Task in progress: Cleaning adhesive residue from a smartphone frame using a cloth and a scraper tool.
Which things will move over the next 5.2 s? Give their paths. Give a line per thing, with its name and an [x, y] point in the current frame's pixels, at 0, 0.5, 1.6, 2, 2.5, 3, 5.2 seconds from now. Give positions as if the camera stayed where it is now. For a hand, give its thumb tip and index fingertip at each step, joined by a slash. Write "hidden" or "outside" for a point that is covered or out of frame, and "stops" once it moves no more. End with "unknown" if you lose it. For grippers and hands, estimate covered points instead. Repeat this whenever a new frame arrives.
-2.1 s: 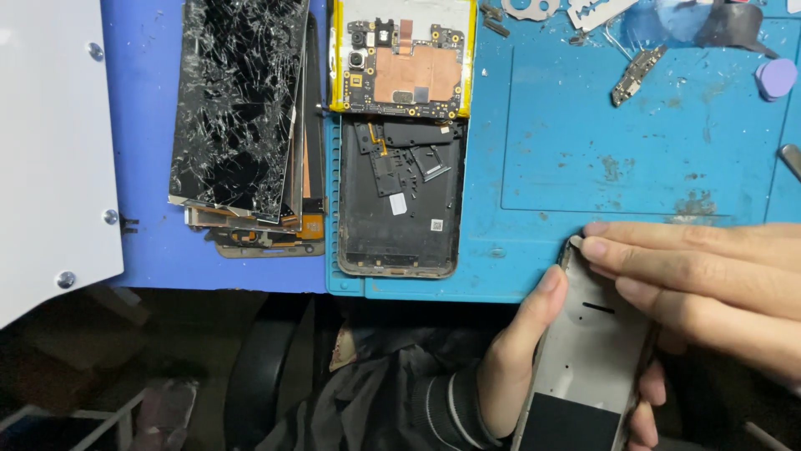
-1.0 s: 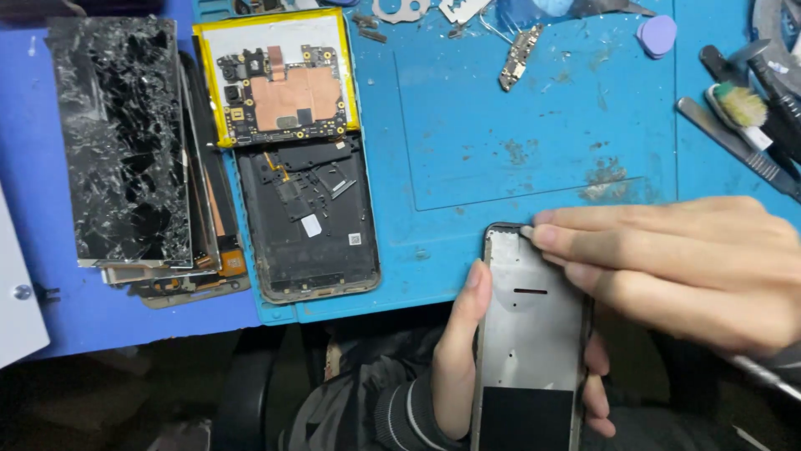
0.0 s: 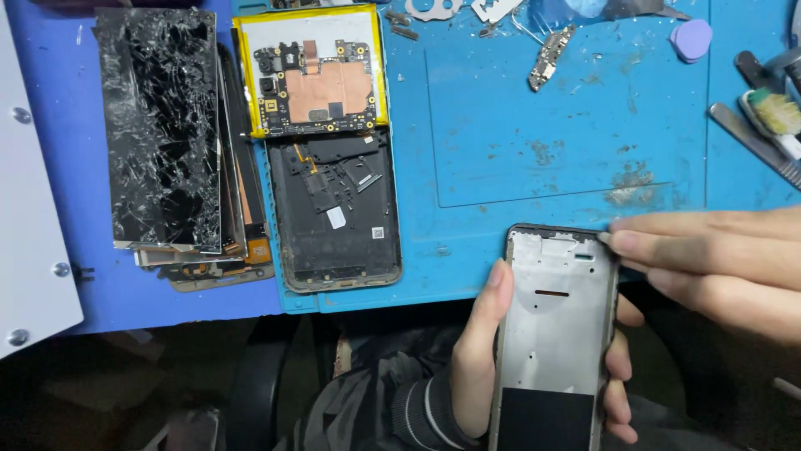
smartphone frame: [551, 352] [548, 352] [593, 283] [615, 224] [631, 263] [609, 255] [572, 258]
metal scraper tool: [720, 328] hidden [766, 290] [794, 311] [762, 303] [719, 292] [604, 265]
left hand: [489, 257]/[622, 307] [484, 258]/[623, 308] [623, 393]/[528, 192] [588, 330]/[616, 316] [600, 294]/[629, 274] [592, 282]/[618, 263] [566, 306]/[585, 297]
right hand: [664, 275]/[610, 262] [670, 273]/[688, 259] [724, 285]/[761, 273] [736, 316]/[770, 301] [681, 281]/[693, 263] [657, 284]/[657, 261] [541, 258]/[537, 244]

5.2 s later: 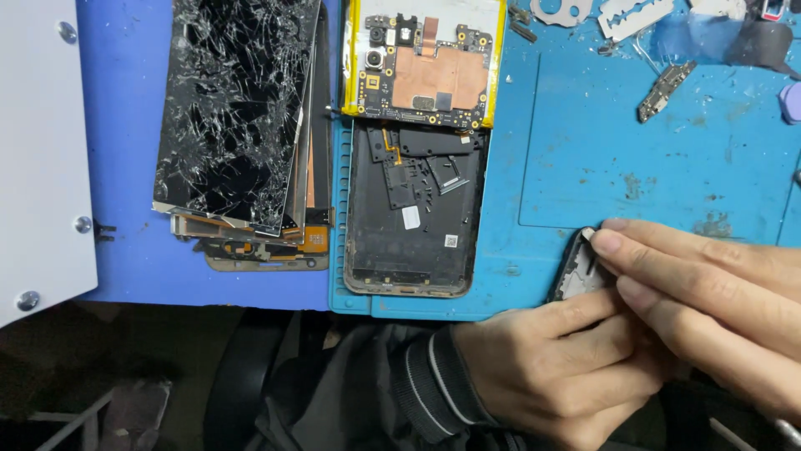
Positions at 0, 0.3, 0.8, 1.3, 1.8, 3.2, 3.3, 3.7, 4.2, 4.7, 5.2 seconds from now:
smartphone frame: [651, 307] [651, 310] [652, 308] [653, 311] [653, 310] [650, 312] [650, 312] [643, 308] [695, 322] [704, 320] [697, 323]
metal scraper tool: [695, 323] [696, 329] [694, 344] [695, 343] [723, 330] [711, 319] [711, 320] [696, 318] [787, 350] [798, 377] outside
left hand: [638, 356]/[661, 351] [637, 357]/[653, 350] [634, 365]/[646, 360] [640, 361]/[656, 358] [641, 361]/[653, 353] [643, 355]/[657, 348] [638, 353]/[650, 350] [643, 348]/[665, 340] [673, 353]/[699, 338] [679, 353]/[707, 341] [676, 353]/[709, 343]
right hand: [620, 302]/[614, 285] [619, 303]/[606, 274] [620, 294]/[619, 301] [620, 310]/[612, 292] [634, 279]/[659, 293] [648, 316]/[617, 277] [641, 302]/[632, 282] [623, 291]/[643, 294] [726, 324]/[714, 304] [716, 336]/[716, 316] [798, 358]/[800, 366]

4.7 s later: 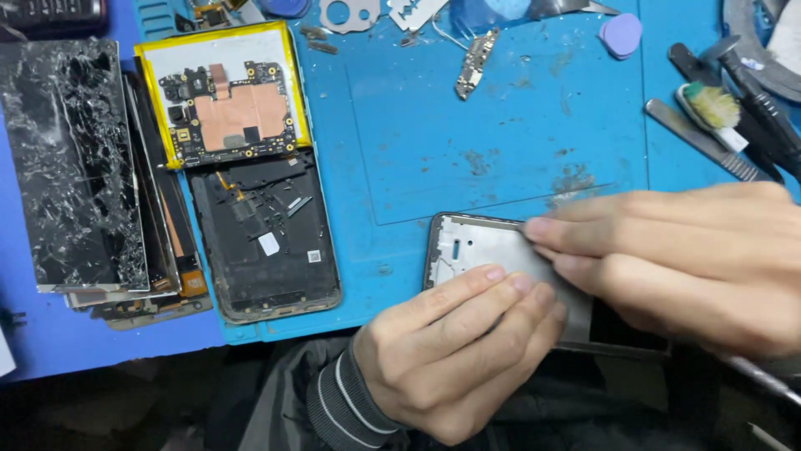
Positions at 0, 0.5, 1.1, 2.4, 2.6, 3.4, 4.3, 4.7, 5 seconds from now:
smartphone frame: [557, 284] [558, 287] [562, 292] [559, 292] [562, 293] [552, 291] [526, 354] [598, 365] [578, 342]
metal scraper tool: [663, 319] [787, 303] hidden [789, 307] [786, 308] hidden outside [730, 291] [727, 278]
left hand: [541, 323]/[561, 306] [546, 321]/[568, 306] [549, 324]/[569, 311] [545, 323]/[563, 310] [545, 325]/[565, 311] [542, 329]/[561, 314] [475, 385]/[499, 350] [627, 445]/[663, 426] [614, 406]/[628, 402]
right hand: [588, 294]/[586, 273] [697, 292]/[703, 299] [669, 291]/[642, 274] [710, 298]/[716, 308] [700, 308]/[698, 308] [768, 226]/[766, 205] [667, 354]/[764, 344] [615, 290]/[666, 293] [635, 253]/[629, 258]

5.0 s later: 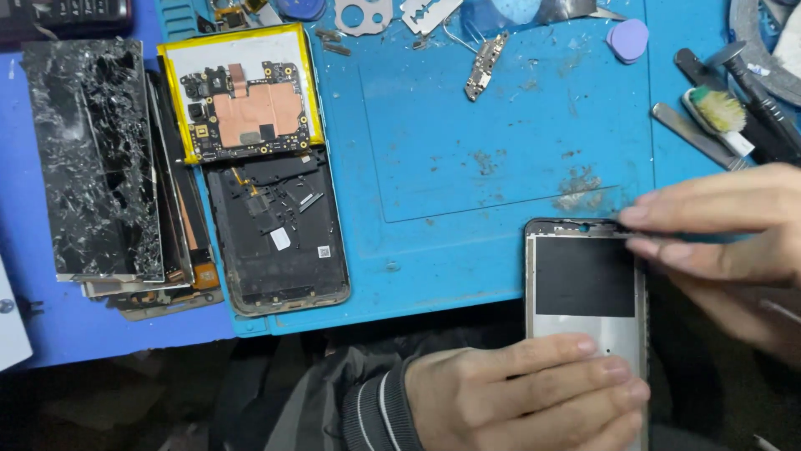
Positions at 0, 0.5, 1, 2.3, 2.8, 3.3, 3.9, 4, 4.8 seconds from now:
smartphone frame: [586, 343] [581, 341] [582, 340] [578, 346] [585, 347] [585, 350] [539, 343] [537, 340] [526, 333]
metal scraper tool: [738, 286] [679, 262] [653, 300] hidden [662, 313] [697, 299] [733, 285] [724, 287] [671, 294]
left hand: [621, 407]/[634, 402] [597, 396]/[617, 386] [598, 402]/[616, 393] [589, 423]/[610, 410] [593, 425]/[616, 410] [604, 418]/[622, 413] [563, 385]/[583, 390] [557, 379]/[577, 380] [546, 356]/[558, 351]
right hand: [646, 259]/[640, 264] [597, 277]/[617, 280] [598, 287]/[594, 287] [603, 323]/[598, 303] [598, 295]/[603, 281] unknown

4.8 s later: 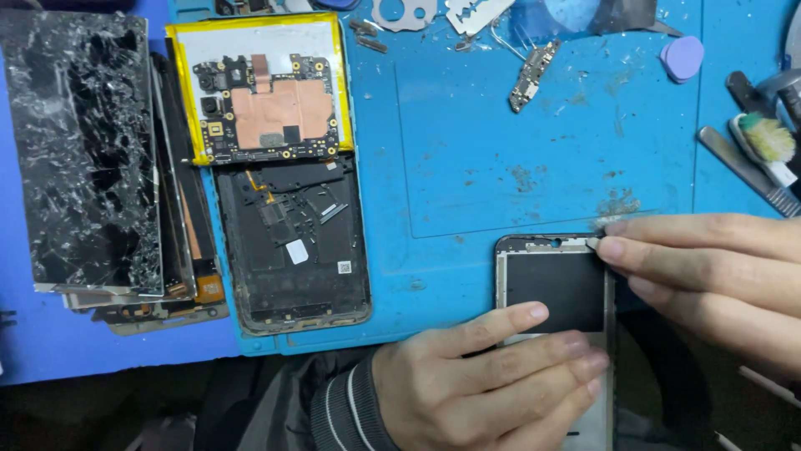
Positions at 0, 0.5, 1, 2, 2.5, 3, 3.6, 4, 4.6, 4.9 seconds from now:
smartphone frame: [556, 357] [558, 357] [557, 361] [556, 366] [557, 367] [557, 368] [556, 369] [554, 369] [555, 371] [557, 376]
metal scraper tool: [707, 323] [723, 319] [724, 312] [720, 312] [715, 313] [711, 312] [716, 309] [687, 312] stops
left hand: [577, 383]/[591, 379] [576, 379]/[588, 382] [570, 394]/[592, 387] [575, 399]/[591, 391] [575, 398]/[590, 393] [575, 398]/[592, 389] [577, 394]/[591, 392] [576, 395]/[591, 386] [576, 402]/[591, 392] [576, 405]/[594, 393]
right hand: [645, 307]/[633, 307] [658, 299]/[653, 302] [647, 289]/[654, 301] [643, 286]/[646, 297] [642, 290]/[633, 296] [635, 299]/[629, 300] [654, 277]/[636, 253] [619, 310]/[619, 314] [621, 310]/[618, 310] [615, 303]/[624, 309]

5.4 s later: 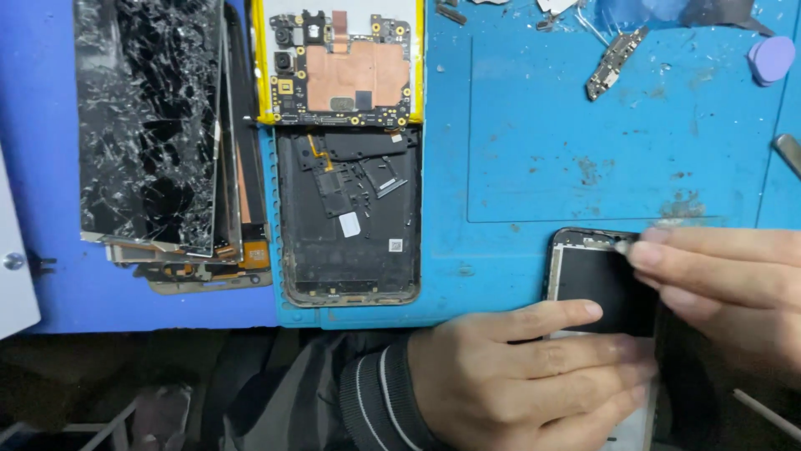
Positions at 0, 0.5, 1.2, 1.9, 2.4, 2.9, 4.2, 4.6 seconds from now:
metal scraper tool: [732, 316] [725, 306] [717, 304] [722, 309] [733, 308] [707, 310] [719, 314] [720, 313]
left hand: [619, 388]/[646, 375] [620, 386]/[644, 374] [617, 386]/[642, 375] [621, 390]/[643, 379] [616, 389]/[638, 380] [611, 387]/[641, 376] [614, 395]/[638, 383] [615, 396]/[634, 388]
right hand: [673, 294]/[662, 266] [645, 294]/[649, 299] [648, 263]/[657, 276] [660, 280]/[672, 279] [657, 279]/[656, 262] [637, 306]/[641, 302] [656, 291]/[669, 295] [665, 279]/[681, 278]

